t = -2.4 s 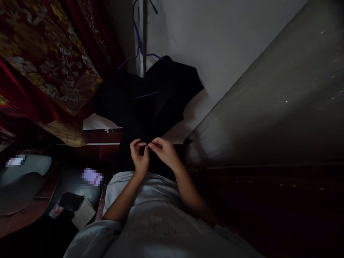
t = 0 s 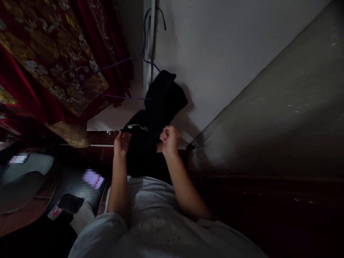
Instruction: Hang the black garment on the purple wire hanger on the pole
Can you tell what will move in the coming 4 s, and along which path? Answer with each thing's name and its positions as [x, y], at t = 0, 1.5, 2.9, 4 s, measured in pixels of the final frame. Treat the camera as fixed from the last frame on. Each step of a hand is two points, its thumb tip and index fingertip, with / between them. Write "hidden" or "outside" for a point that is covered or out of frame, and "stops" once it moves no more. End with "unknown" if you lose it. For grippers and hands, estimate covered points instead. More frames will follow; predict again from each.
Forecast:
black garment: [153, 122] [160, 132] [148, 122] [161, 121]
purple wire hanger: [141, 64] [141, 64] [156, 58] [151, 59]
left hand: [121, 127]/[126, 133] [127, 130]/[121, 128] [129, 89]/[126, 80] [121, 66]/[120, 76]

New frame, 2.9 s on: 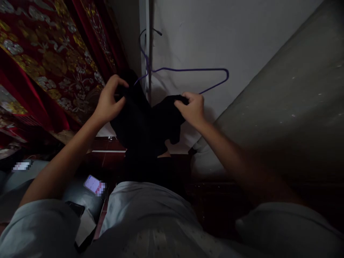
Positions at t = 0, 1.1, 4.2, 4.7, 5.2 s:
black garment: [148, 128] [160, 126] [128, 136] [146, 112] [137, 122]
purple wire hanger: [152, 72] [148, 71] [144, 91] [153, 69] [152, 78]
left hand: [129, 98]/[126, 89] [122, 77]/[121, 85] [122, 101]/[131, 94] [133, 140]/[129, 136] [126, 153]/[114, 149]

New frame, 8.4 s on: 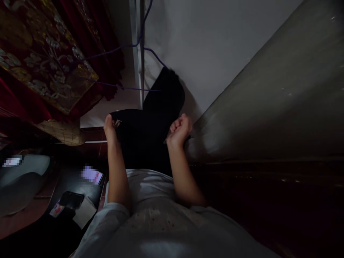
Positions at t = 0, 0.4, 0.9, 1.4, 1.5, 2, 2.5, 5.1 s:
black garment: [149, 122] [146, 143] [146, 143] [164, 132] [165, 131] [144, 125] [147, 127] [153, 106]
purple wire hanger: [137, 54] [137, 54] [137, 54] [137, 54] [137, 54] [137, 54] [137, 54] [142, 36]
left hand: [110, 112]/[116, 115] [151, 116]/[149, 120] [154, 115]/[152, 118] [150, 138]/[148, 124] [145, 137]/[142, 123] [111, 132]/[104, 137] [102, 117]/[105, 117] [106, 61]/[101, 70]
right hand: [181, 115]/[178, 120] [144, 131]/[144, 124] [150, 122]/[149, 125] [200, 82]/[181, 92] [197, 82]/[184, 96] [166, 64]/[167, 80] [173, 78]/[184, 86] [224, 56]/[193, 73]

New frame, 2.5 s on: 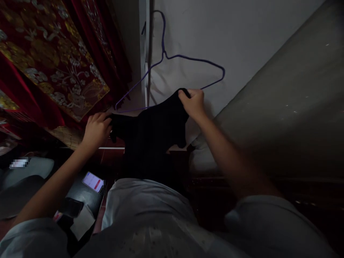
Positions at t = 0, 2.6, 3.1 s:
black garment: [152, 136] [159, 116] [166, 115]
purple wire hanger: [166, 64] [151, 63] [141, 52]
left hand: [109, 124]/[112, 124] [118, 76]/[113, 83] [117, 50]/[138, 56]
right hand: [178, 91]/[189, 99] [227, 76]/[198, 88] [194, 128]/[183, 96]

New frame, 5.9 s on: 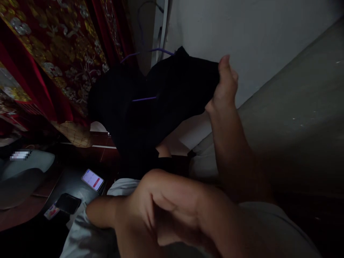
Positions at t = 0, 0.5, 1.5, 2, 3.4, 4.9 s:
black garment: [148, 108] [142, 102] [144, 109] [147, 115] [151, 113] [158, 125]
purple wire hanger: [145, 54] [136, 53] [151, 62] [158, 66] [161, 70] [161, 70]
right hand: [228, 51]/[218, 77] [215, 52]/[202, 74] [229, 60]/[210, 76] [218, 95]/[207, 98] [167, 72]/[167, 84] [162, 132]/[165, 138]

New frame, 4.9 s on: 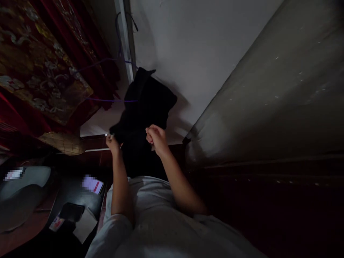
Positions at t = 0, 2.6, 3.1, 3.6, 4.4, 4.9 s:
black garment: [142, 122] [136, 129] [138, 134] [137, 133] [136, 117] [144, 115]
right hand: [147, 128]/[151, 133] [157, 95]/[159, 98] [159, 95]/[161, 97] [157, 96]/[155, 98] [168, 82]/[167, 70] unknown

